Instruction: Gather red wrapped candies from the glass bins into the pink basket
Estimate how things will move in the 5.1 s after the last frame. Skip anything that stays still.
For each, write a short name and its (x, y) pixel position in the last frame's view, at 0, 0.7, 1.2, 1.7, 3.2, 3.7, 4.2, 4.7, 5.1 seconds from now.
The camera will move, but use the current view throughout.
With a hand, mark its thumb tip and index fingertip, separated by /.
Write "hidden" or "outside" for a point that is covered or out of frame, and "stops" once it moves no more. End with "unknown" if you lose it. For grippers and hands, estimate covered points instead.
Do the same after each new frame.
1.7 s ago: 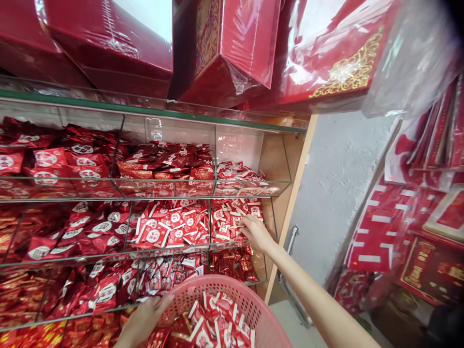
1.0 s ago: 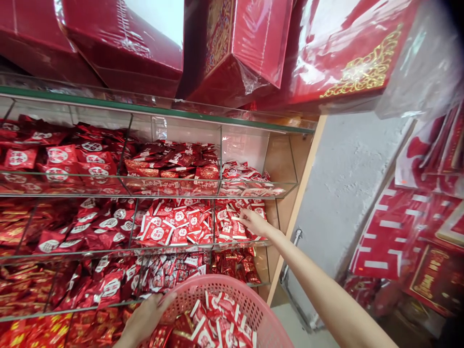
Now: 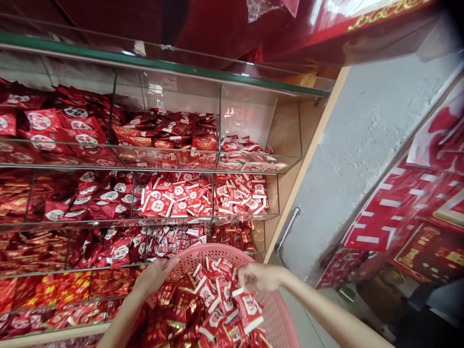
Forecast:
pink plastic basket: (216, 304) (216, 295) (217, 290) (216, 282) (219, 279) (218, 281) (217, 286) (217, 281) (213, 290)
red and white wrapped candy: (249, 307) (254, 296) (255, 292) (253, 289) (254, 288) (253, 288) (254, 293) hidden hidden
small bunch of red and white candies: hidden hidden hidden hidden hidden (227, 190) (235, 200) (236, 250) (234, 258)
right hand: (246, 293)/(245, 291) (255, 276)/(249, 280) (236, 192)/(235, 188) (217, 200)/(210, 176) (221, 181)/(222, 176) (221, 194)/(218, 176) (228, 203)/(235, 183) (241, 242)/(231, 246) (239, 249)/(231, 251)

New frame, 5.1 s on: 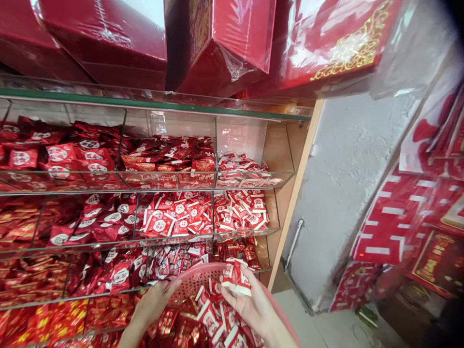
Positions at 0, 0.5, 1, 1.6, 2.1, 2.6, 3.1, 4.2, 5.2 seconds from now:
pink plastic basket: (218, 315) (219, 329) (220, 331) (220, 334) (222, 316) (220, 305) (221, 308) (221, 326) (222, 314)
small bunch of red and white candies: (237, 277) (230, 301) (231, 318) hidden hidden hidden hidden hidden hidden
red and white wrapped candy: hidden hidden hidden hidden hidden hidden (238, 214) (219, 293) hidden
right hand: (242, 268)/(234, 271) (226, 312)/(225, 287) (235, 341)/(228, 309) (245, 299)/(241, 291) (246, 252)/(242, 248) (247, 215)/(234, 208) (236, 225)/(235, 212) (226, 308)/(218, 289) (236, 230)/(239, 231)

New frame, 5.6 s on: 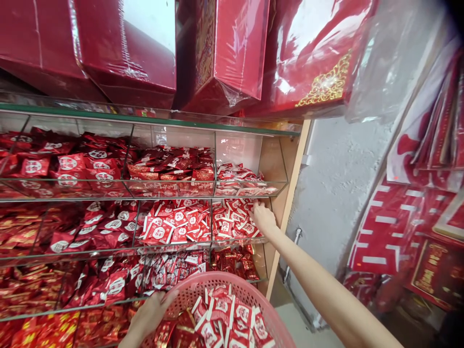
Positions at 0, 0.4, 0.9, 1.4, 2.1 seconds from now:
pink plastic basket: (218, 319) (219, 313) (218, 305) (221, 315) (216, 341)
red and white wrapped candy: hidden hidden hidden (223, 209) (200, 298)
right hand: (250, 210)/(255, 202) (250, 212)/(255, 205) (218, 212)/(218, 205) (217, 216)/(218, 205) (199, 312)/(197, 289)

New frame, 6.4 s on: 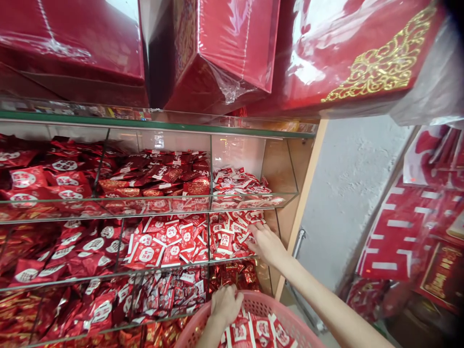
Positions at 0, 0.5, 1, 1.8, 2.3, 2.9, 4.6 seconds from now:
pink plastic basket: (248, 328) (250, 337) outside outside outside (248, 346) (247, 331)
red and white wrapped candy: (225, 241) (225, 241) (223, 243) (258, 257) hidden hidden hidden
right hand: (250, 242)/(247, 231) (248, 243)/(248, 228) (221, 242)/(230, 229) (249, 265)/(248, 241) unknown

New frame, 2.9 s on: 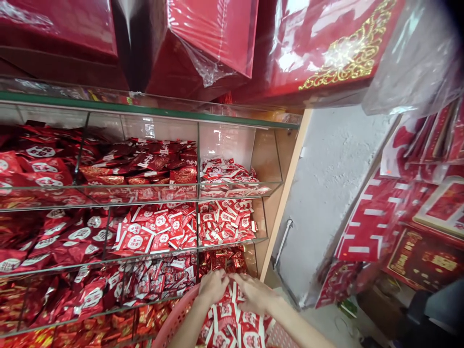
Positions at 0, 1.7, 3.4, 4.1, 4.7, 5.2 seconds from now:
pink plastic basket: (233, 321) (233, 308) (235, 340) (237, 338) (234, 323) (233, 314)
right hand: (243, 309)/(230, 280) (221, 205)/(219, 199) unknown

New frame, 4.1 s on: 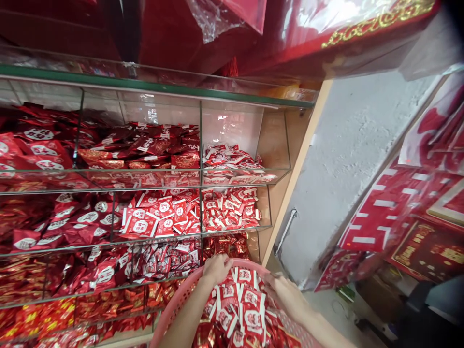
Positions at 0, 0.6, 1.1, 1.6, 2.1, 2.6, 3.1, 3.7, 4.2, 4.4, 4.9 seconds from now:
pink plastic basket: (238, 313) (236, 301) (234, 293) (234, 294) (234, 294) (233, 294) (233, 296) (233, 304) (234, 310) (235, 320) (236, 322)
small bunch of red and white candies: hidden hidden hidden hidden (211, 216) (211, 216) (212, 214) (218, 210) (231, 216) (252, 260) (266, 280)
right hand: (269, 283)/(268, 288) (242, 198)/(241, 197) (229, 191)/(231, 182) (229, 206)/(223, 197) (230, 217)/(222, 204) (230, 209)/(228, 195) (210, 220)/(212, 200) (217, 216)/(217, 201) (238, 210)/(242, 196) (259, 249)/(258, 231) (270, 287)/(258, 263)

